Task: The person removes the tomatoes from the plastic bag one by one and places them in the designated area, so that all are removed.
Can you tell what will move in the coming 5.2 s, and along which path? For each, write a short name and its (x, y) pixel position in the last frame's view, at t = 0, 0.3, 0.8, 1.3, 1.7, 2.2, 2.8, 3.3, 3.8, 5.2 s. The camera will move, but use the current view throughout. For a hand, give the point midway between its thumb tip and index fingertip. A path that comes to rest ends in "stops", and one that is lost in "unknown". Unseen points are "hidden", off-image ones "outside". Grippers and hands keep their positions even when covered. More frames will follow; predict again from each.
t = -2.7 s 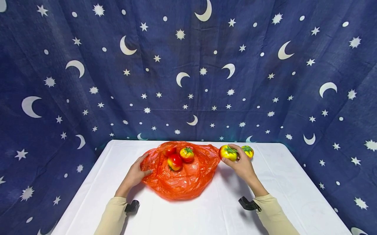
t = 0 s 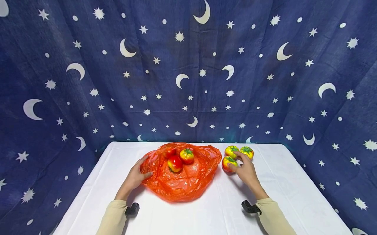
right hand: (233, 159) (233, 155) (227, 151) (212, 157) (201, 160) (195, 158) (189, 154) (186, 153) (185, 152) (184, 156)

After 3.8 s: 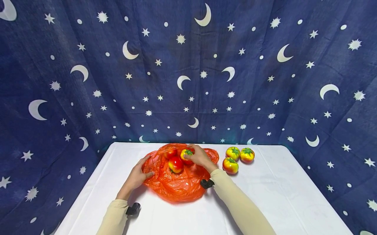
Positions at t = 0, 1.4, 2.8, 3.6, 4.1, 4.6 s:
yellow-red tomato: (187, 156) (187, 156) (185, 155) (187, 155) (194, 156) (202, 158)
right hand: (186, 152) (185, 157) (183, 154) (183, 154) (190, 156) (199, 158)

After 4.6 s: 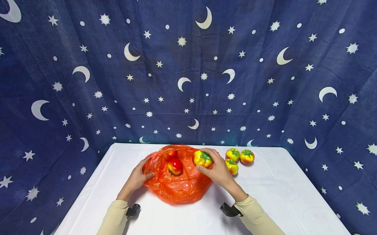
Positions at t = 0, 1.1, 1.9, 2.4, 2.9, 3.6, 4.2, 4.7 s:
yellow-red tomato: (202, 159) (221, 161) (232, 158) (240, 160) (245, 162) (246, 165) stops
right hand: (199, 159) (219, 160) (232, 158) (239, 158) (245, 160) (248, 164) (247, 166) (248, 163)

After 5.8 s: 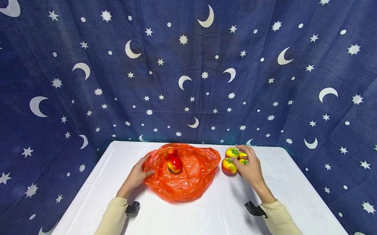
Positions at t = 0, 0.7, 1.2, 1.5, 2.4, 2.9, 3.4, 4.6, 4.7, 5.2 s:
right hand: (236, 153) (213, 159) (200, 163) (194, 164) (179, 167) (174, 165) (169, 161) (182, 161) (181, 161) (173, 166)

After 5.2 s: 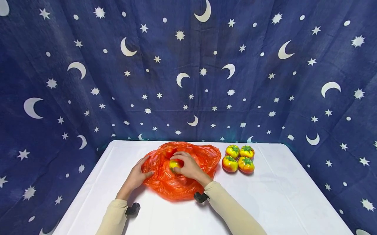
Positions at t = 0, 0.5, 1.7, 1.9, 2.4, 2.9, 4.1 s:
yellow-red tomato: (176, 165) (175, 166) (180, 163) (180, 163) (182, 162) (184, 161) (202, 162)
right hand: (172, 165) (171, 168) (177, 164) (177, 163) (179, 161) (181, 162) (198, 162)

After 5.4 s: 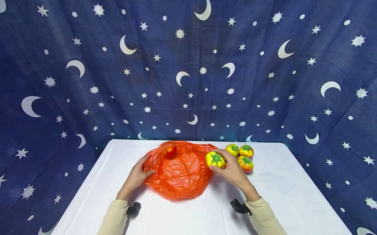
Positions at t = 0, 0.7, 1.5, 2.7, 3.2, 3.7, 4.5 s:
yellow-red tomato: (216, 160) (228, 156) (242, 153) (258, 155) (260, 158) (261, 161) (262, 164)
right hand: (214, 160) (225, 155) (241, 150) (258, 152) (262, 155) (263, 159) (263, 158)

